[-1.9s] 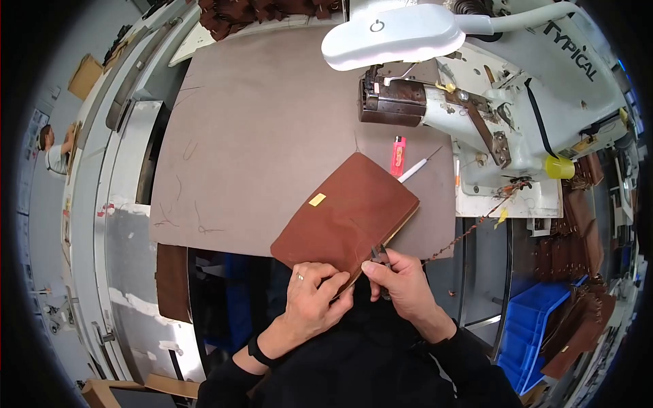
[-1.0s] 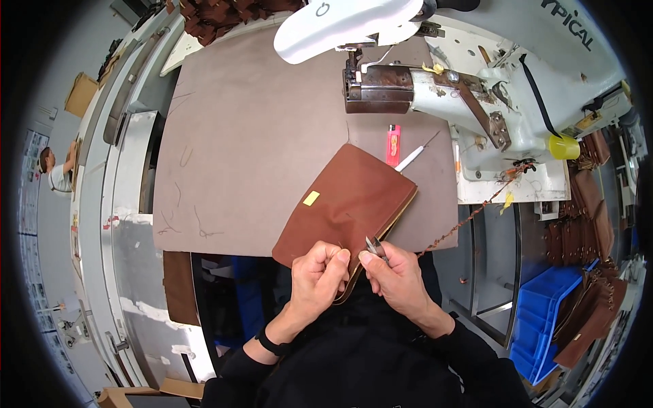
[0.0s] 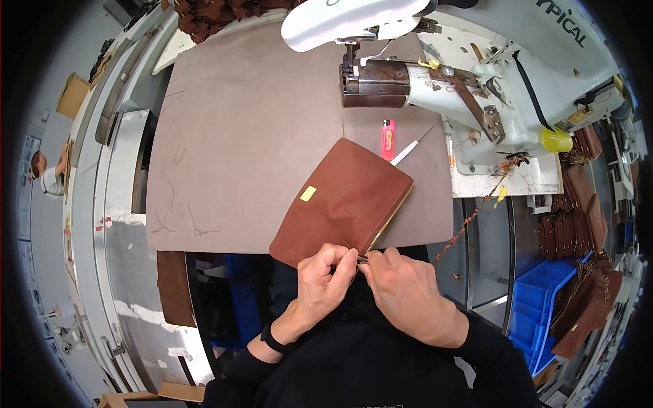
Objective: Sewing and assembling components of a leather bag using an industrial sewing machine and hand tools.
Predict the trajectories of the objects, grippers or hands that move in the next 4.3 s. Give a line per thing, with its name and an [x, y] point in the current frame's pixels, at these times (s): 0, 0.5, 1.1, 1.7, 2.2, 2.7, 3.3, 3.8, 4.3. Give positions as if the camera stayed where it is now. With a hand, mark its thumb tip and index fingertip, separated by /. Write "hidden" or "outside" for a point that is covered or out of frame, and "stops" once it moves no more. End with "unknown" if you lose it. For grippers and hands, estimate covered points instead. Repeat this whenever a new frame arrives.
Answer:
brown leather zip pouch: [341, 209] [342, 214] [360, 237] [354, 233] [358, 218] [357, 219] [357, 218] [358, 221] [348, 218]
metal thread snips: [362, 260] [397, 248] [388, 243] [376, 236] [349, 248] [341, 248] [353, 247] stops
left hand: [353, 252]/[348, 261] [307, 259]/[300, 259] [327, 262]/[336, 250] [319, 257]/[327, 242] [321, 258]/[327, 244] [325, 259]/[331, 246] [326, 259]/[332, 248] stops
right hand: [366, 268]/[380, 271] [382, 254]/[392, 238] [339, 223]/[354, 232] [343, 250]/[358, 219] [340, 261]/[352, 247] [341, 255]/[355, 248] [344, 257]/[350, 236] [344, 255]/[353, 245] [345, 254]/[355, 249]

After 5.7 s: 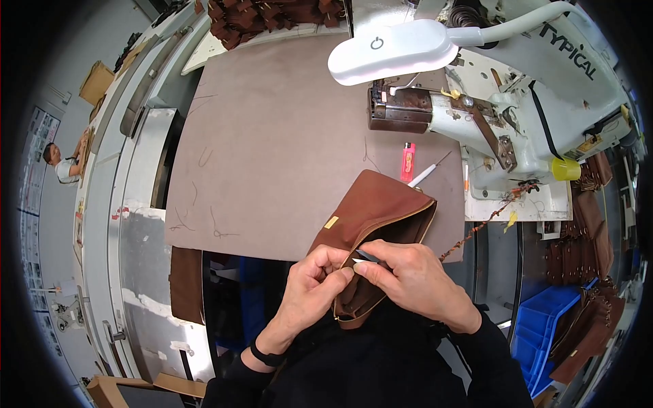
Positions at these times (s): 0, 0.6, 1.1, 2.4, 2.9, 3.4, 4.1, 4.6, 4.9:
brown leather zip pouch: [372, 235] [369, 234] [369, 233] [361, 233] [346, 224] [348, 229] [360, 223] stops
metal thread snips: [366, 258] [365, 258] [366, 257] [378, 251] [360, 228] [363, 235] [347, 262] [367, 258] [370, 258]
left hand: [348, 271]/[353, 261] [346, 269]/[351, 262] [347, 269]/[351, 259] [344, 266]/[348, 259] [321, 281]/[320, 272] [318, 276]/[323, 253] [330, 278]/[337, 261] [335, 272]/[333, 248] [342, 278]/[346, 252]
right hand: [363, 265]/[371, 262] [360, 265]/[369, 261] [362, 264]/[370, 261] [362, 261]/[366, 231] [344, 231]/[359, 223] [343, 243]/[358, 227] [344, 270]/[360, 266] [360, 264]/[371, 259] [357, 266]/[366, 250]

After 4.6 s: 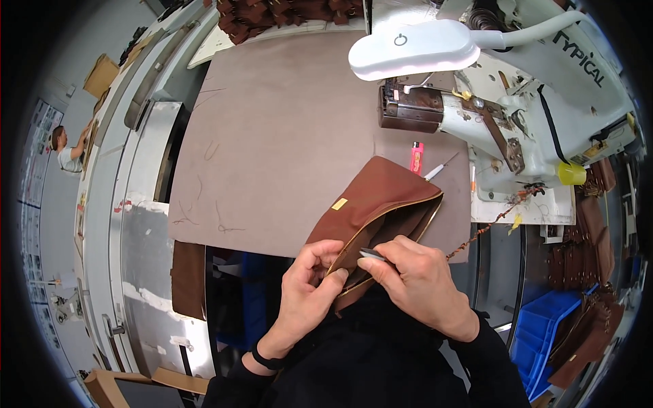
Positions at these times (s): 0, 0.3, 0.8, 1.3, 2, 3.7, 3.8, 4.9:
metal thread snips: [374, 256] [377, 257] [393, 266] [396, 270] [397, 274] [400, 268] [400, 268] [433, 255]
left hand: [341, 270]/[341, 245] [348, 276]/[353, 250] [358, 271]/[357, 253] [377, 269]/[379, 259] [382, 272]/[385, 262] [377, 269]/[378, 261] [377, 269]/[378, 260] [369, 262]/[370, 256]
right hand: [368, 262]/[379, 258] [364, 264]/[373, 249] [377, 271]/[387, 254] [391, 278]/[398, 263] [398, 282]/[402, 276] [390, 269]/[389, 265] [389, 268]/[389, 265] [413, 244]/[419, 240]

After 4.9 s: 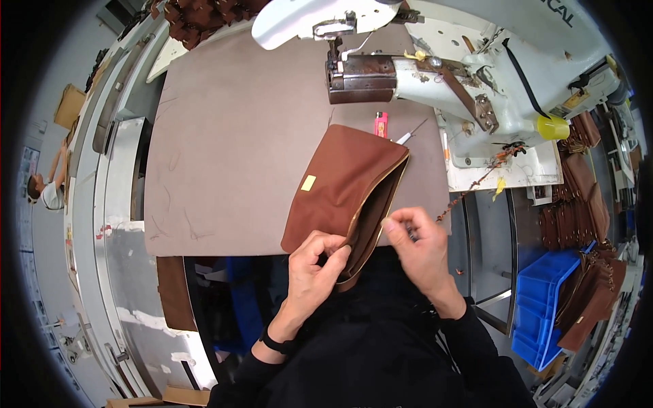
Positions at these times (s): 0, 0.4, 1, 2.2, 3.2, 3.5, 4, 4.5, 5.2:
brown leather zip pouch: [345, 199] [329, 205] [331, 218] [269, 332] [275, 314] [250, 319] [265, 300] [301, 257] [315, 238]
metal thread snips: [411, 233] [421, 211] [433, 180] stops
left hand: [344, 248]/[344, 243] [283, 245]/[283, 239] [294, 266]/[289, 260] [239, 315]/[261, 239] [270, 280]/[299, 269] [283, 298]/[313, 276] [278, 299]/[316, 259] [283, 297]/[328, 237] [297, 250]/[311, 232]
right hand: [387, 224]/[394, 218] [406, 180]/[417, 156] [368, 188]/[359, 173] [261, 296]/[265, 279] [251, 338]/[267, 318] [242, 367]/[256, 345] [268, 373]/[272, 348] [317, 320]/[321, 290] [351, 262]/[371, 247]

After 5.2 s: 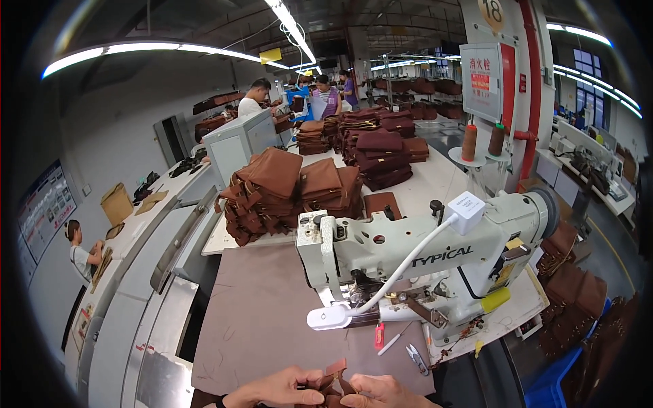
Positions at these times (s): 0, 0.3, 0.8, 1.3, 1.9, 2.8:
brown leather zip pouch: [331, 393] [326, 392] [329, 392] [324, 389] [334, 335] [321, 321]
left hand: [322, 396]/[329, 392] [337, 393]/[326, 391] [354, 385]/[345, 377] [339, 375]/[325, 371] [327, 323]/[323, 319] [322, 295]/[319, 288]
right hand: [344, 399]/[355, 396] [355, 391]/[362, 390] [358, 375]/[352, 378] [358, 366]/[352, 357] [356, 321]/[357, 321] [346, 328]/[352, 321]

